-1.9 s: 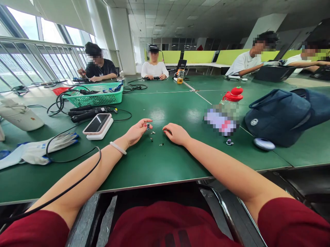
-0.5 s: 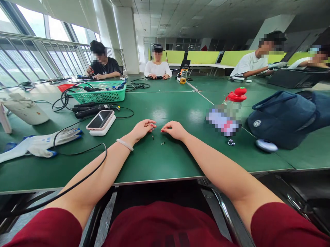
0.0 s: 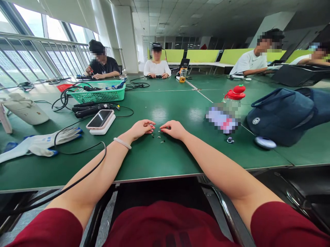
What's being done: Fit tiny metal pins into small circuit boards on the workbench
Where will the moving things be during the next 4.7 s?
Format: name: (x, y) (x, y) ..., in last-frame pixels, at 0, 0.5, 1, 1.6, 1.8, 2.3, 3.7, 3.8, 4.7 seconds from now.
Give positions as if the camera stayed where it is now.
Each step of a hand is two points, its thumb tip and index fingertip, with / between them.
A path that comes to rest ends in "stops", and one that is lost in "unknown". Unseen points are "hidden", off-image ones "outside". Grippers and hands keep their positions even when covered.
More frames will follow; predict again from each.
tiny metal pin: (162, 141) (162, 141) (162, 141) (161, 140) (161, 130) hidden hidden hidden hidden
left hand: (155, 127)/(155, 125) (156, 129)/(155, 126) (155, 127)/(156, 125) (155, 128)/(157, 125) (158, 133)/(160, 125) (158, 132)/(163, 125) (155, 130)/(156, 126) (155, 130)/(157, 127) (160, 136)/(156, 129)
right hand: (161, 131)/(160, 130) (159, 134)/(159, 136) (162, 132)/(163, 135) (162, 137)/(162, 138) (162, 129)/(162, 131) (161, 129)/(161, 130) (163, 134)/(164, 136) (163, 134)/(164, 136) (160, 127)/(158, 130)

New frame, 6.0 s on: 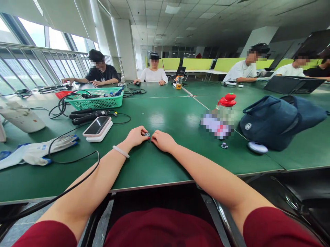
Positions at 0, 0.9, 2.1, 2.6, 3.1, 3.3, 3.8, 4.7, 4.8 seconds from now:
left hand: (149, 138)/(146, 134) (154, 141)/(151, 137) (155, 141)/(152, 137) (155, 141)/(151, 137) (155, 141)/(152, 137) (155, 141)/(152, 137) (155, 141)/(152, 137) (149, 134)/(146, 132) (151, 134)/(147, 131)

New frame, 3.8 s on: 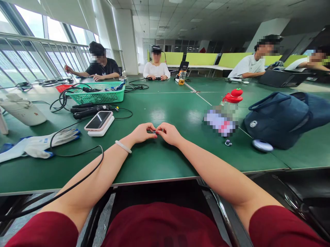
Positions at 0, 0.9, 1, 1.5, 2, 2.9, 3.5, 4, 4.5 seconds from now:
small circuit board: (154, 132) (148, 127) (149, 127) (154, 127) (151, 127) (154, 131) stops
left hand: (157, 137)/(154, 133) (151, 130)/(147, 127) (153, 130)/(149, 127) (157, 130)/(153, 127) (155, 128)/(150, 126) (157, 135)/(152, 130) stops
right hand: (157, 132)/(157, 134) (154, 138)/(153, 138) (156, 132)/(155, 133) (156, 128)/(155, 128) (159, 133)/(159, 132) (160, 133)/(161, 134) (157, 131)/(157, 133) stops

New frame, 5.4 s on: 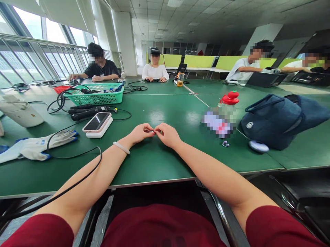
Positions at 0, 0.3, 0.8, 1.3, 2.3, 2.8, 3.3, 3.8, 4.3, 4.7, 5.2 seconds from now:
left hand: (157, 135)/(152, 131) (156, 133)/(152, 130) (157, 130)/(157, 128) (143, 129)/(146, 126) (126, 123)/(123, 121) (132, 125)/(133, 127) (159, 129)/(158, 133) (150, 121)/(150, 124) (147, 119)/(148, 123) (155, 125)/(156, 124) (153, 130)/(155, 123)

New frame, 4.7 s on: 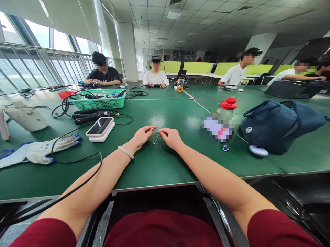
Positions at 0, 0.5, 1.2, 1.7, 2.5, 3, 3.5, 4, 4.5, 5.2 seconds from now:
left hand: (156, 129)/(157, 128) (154, 134)/(156, 127) (158, 138)/(161, 128) (156, 138)/(160, 128) stops

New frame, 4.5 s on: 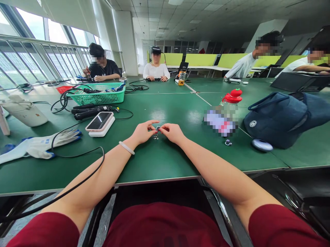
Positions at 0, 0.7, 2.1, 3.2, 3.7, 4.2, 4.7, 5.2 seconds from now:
left hand: (156, 132)/(159, 122) (155, 132)/(160, 127) (156, 134)/(157, 129) (153, 133)/(154, 129) (154, 134)/(155, 129) (155, 135)/(156, 131) (158, 136)/(158, 131) (158, 137)/(159, 131)
right hand: (159, 129)/(159, 132) (159, 133)/(157, 133) (159, 130)/(157, 131) (157, 136)/(156, 137) (154, 137)/(155, 137) (158, 131)/(157, 132) stops

